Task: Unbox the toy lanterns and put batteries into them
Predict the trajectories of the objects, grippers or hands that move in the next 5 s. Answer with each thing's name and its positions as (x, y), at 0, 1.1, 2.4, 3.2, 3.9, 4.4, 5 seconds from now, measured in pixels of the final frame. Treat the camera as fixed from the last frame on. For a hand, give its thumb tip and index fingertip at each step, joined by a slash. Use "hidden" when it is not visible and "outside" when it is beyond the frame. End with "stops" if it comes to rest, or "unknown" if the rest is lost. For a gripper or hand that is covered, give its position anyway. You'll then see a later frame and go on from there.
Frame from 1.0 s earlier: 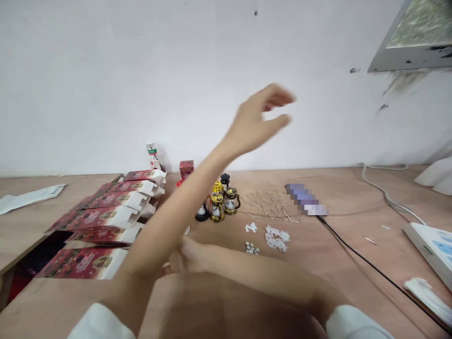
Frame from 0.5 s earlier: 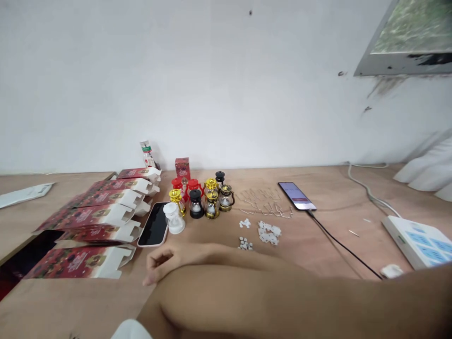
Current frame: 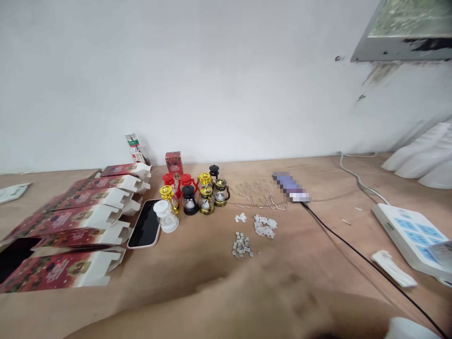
white toy lantern: (167, 217) (206, 221) (205, 231) (207, 236) stops
left hand: (275, 285)/(280, 279) (190, 227)/(202, 220) (207, 235)/(208, 218) stops
right hand: (188, 305)/(200, 312) (227, 250)/(217, 239) (252, 240)/(240, 241) (220, 235)/(217, 238) (233, 228)/(234, 234) (236, 238)/(232, 242) (232, 237)/(232, 237)

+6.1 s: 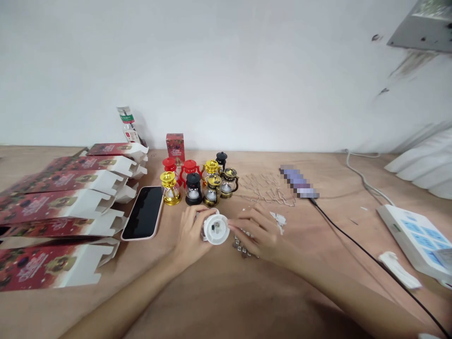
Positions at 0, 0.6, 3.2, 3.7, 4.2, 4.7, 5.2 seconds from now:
white plastic battery cover: hidden hidden hidden hidden (261, 229) (218, 230) (219, 232)
right hand: (233, 225)/(228, 227) (240, 235)/(233, 239) unknown

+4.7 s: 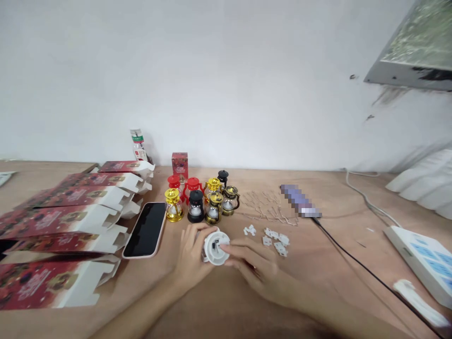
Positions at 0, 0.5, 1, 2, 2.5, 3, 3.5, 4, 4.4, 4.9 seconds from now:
white toy lantern: (216, 248) (218, 249) (218, 250) (221, 257) (220, 260) (220, 260) (220, 259) (213, 247) stops
white plastic battery cover: (222, 247) (222, 250) (221, 251) (225, 258) hidden hidden hidden (216, 246) stops
left hand: (221, 249)/(217, 231) (220, 249)/(219, 232) (220, 250)/(219, 233) (217, 255)/(221, 237) (217, 258)/(227, 237) (216, 258)/(227, 237) (216, 257)/(228, 238) (214, 246)/(217, 228) stops
right hand: (233, 258)/(222, 252) (232, 254)/(222, 259) (232, 255)/(221, 257) (227, 266)/(223, 258) (227, 268)/(221, 263) (227, 268)/(221, 263) (227, 267)/(220, 264) (261, 293)/(260, 259) (224, 271)/(217, 243) (217, 256)/(212, 242)

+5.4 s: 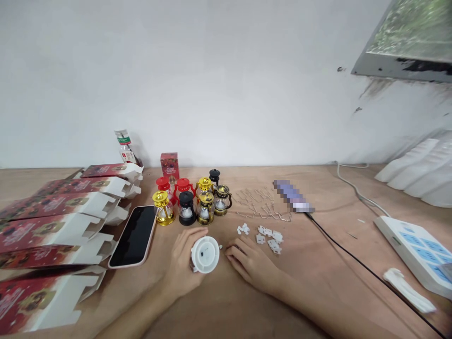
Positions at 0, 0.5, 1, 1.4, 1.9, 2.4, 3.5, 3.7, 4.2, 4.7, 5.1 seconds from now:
small white plastic tab: hidden hidden hidden hidden (245, 229) hidden (215, 249) (213, 252) (209, 249) stops
right hand: (230, 255)/(227, 259) (231, 256)/(226, 256) (246, 231)/(238, 226) (246, 229)/(243, 225) (250, 231)/(246, 236) (250, 230)/(241, 233) (219, 249)/(218, 253) (221, 253)/(216, 257) (218, 247)/(214, 252) (220, 249)/(214, 254) (217, 250)/(210, 254)

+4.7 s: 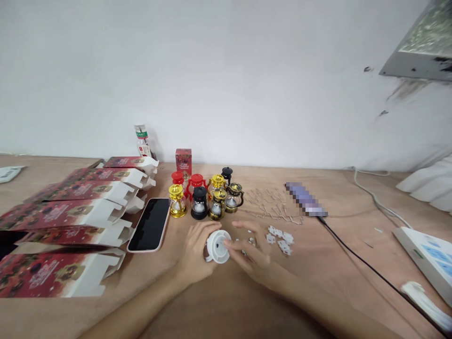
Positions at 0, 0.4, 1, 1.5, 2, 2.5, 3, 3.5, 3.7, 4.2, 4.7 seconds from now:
white toy lantern: (218, 246) (218, 247) (219, 246) (218, 245) (220, 246) (221, 250) (222, 253) (220, 254) (206, 253) (190, 230) (197, 232)
bent wire handle: hidden hidden hidden hidden hidden hidden hidden hidden (269, 214) (227, 279) (236, 281)
white plastic battery cover: (221, 246) (221, 246) (221, 245) (221, 245) (223, 246) (224, 249) (225, 252) (223, 253) (208, 256) hidden hidden
left hand: (220, 248)/(223, 230) (219, 248)/(223, 230) (217, 247)/(223, 228) (214, 246)/(221, 227) (215, 248)/(223, 229) (215, 249)/(225, 230) (216, 251)/(227, 232) (219, 250)/(226, 231) (214, 246)/(212, 227) (189, 221)/(192, 220) (199, 227)/(198, 221)
right hand: (233, 242)/(228, 246) (230, 242)/(224, 246) (221, 241)/(224, 245) (237, 240)/(238, 229) (244, 226)/(239, 229) (251, 197)/(252, 201) (254, 212)/(253, 200) (260, 205)/(259, 208) (269, 209)/(265, 212) (218, 299)/(215, 262) (226, 296)/(219, 261)

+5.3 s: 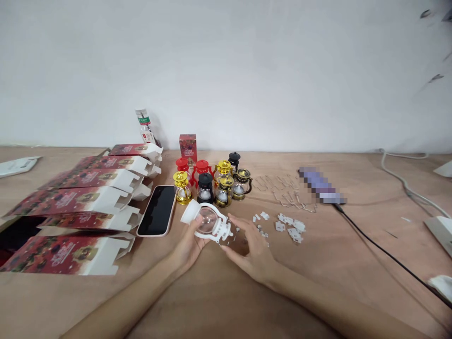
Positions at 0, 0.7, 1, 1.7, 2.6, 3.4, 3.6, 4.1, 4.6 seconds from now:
bent wire handle: (239, 241) (240, 242) (241, 241) (241, 242) (238, 241) (236, 245) (237, 242) (240, 235) (242, 232)
left hand: (205, 213)/(212, 211) (208, 217)/(212, 213) (209, 217)/(213, 213) (209, 215)/(214, 213) (198, 214)/(210, 214) (196, 216)/(207, 213) (195, 216)/(206, 213) (196, 216)/(206, 208) (207, 219)/(206, 210)
right hand: (227, 244)/(229, 219) (224, 247)/(227, 223) (225, 246)/(229, 221) (226, 245)/(228, 222) (225, 243)/(228, 224) (224, 249)/(225, 224) (224, 247)/(225, 221) (233, 238)/(232, 217) (242, 241)/(233, 234)

